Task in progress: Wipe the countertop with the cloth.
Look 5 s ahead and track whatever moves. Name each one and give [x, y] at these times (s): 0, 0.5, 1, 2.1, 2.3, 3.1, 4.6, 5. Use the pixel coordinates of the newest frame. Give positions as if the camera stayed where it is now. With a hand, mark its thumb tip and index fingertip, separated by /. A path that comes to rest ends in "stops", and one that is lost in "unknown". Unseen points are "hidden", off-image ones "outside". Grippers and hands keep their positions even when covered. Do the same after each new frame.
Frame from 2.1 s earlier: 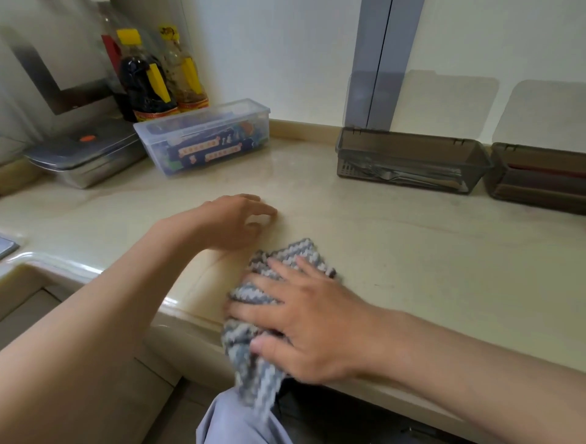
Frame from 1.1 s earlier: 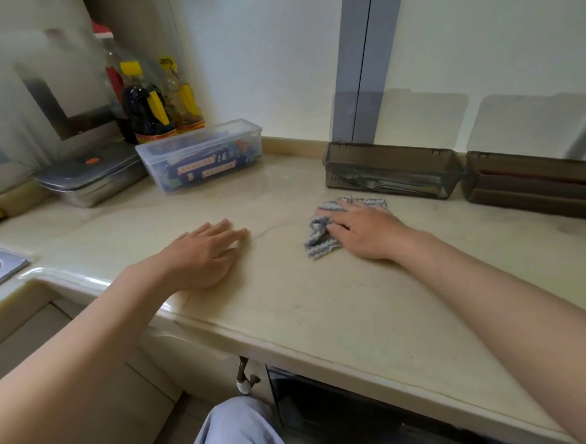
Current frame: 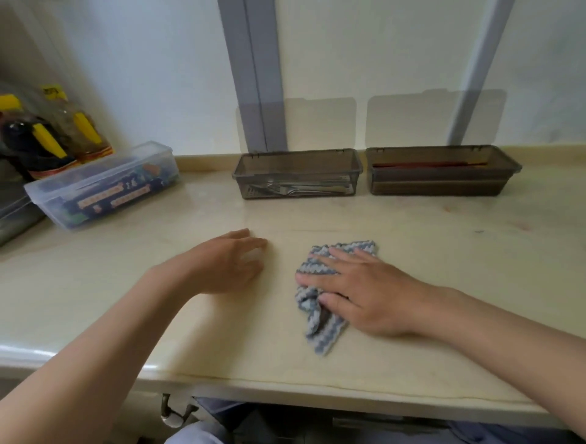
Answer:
grey and white striped cloth: [331, 286] [276, 234] [153, 304] [177, 344] [264, 245] [363, 262] [537, 248] [534, 293]
left hand: [263, 262]/[271, 238] [164, 288]/[177, 263] [137, 331]/[140, 272] [135, 356]/[141, 282] [141, 353]/[147, 279] [319, 281]/[303, 229] [441, 257]/[435, 229] [440, 258]/[433, 229]
right hand: [317, 290]/[292, 267] [254, 232]/[246, 218] [137, 320]/[114, 315] [173, 343]/[141, 328] [254, 250]/[238, 238] [355, 284]/[329, 261] [527, 251]/[497, 231] [526, 311]/[490, 281]

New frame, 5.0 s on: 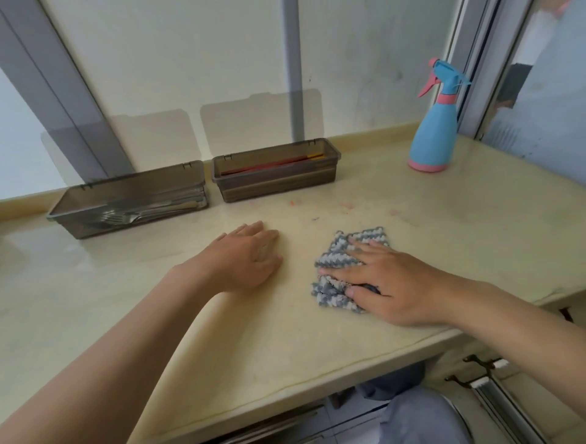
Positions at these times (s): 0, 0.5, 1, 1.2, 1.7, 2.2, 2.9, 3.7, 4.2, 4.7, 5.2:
grey and white striped cloth: [346, 267] [276, 279] [286, 279] [286, 280] [226, 236] [239, 265] [225, 253] [146, 136] [199, 332] [215, 290] [186, 262]
left hand: [282, 254]/[279, 226] [237, 264]/[239, 237] [262, 273]/[243, 271] [256, 269]/[251, 260] [203, 218]/[217, 225] [201, 250]/[244, 233] [149, 231]/[153, 212] [70, 143]/[38, 129] [119, 355]/[114, 357] [143, 267]/[130, 270] [105, 240]/[102, 251]
right hand: [344, 285]/[313, 266] [265, 291]/[242, 269] [292, 243]/[283, 217] [288, 242]/[291, 247] [273, 157]/[272, 148] [226, 158]/[215, 147] [240, 158]/[229, 137] [252, 81]/[243, 58] [282, 302]/[275, 295] [255, 235]/[268, 238] [231, 204]/[237, 206]

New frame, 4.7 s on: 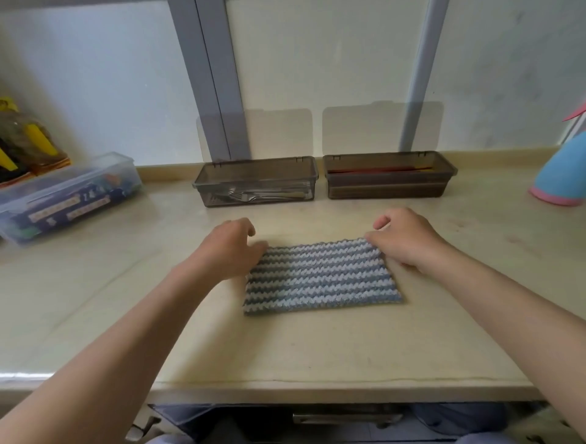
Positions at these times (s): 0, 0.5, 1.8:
grey and white striped cloth: [320, 276] [309, 245] hidden
left hand: [266, 241]/[253, 242] [251, 213]/[246, 221] unknown
right hand: [364, 234]/[377, 239] [359, 202]/[362, 205] unknown

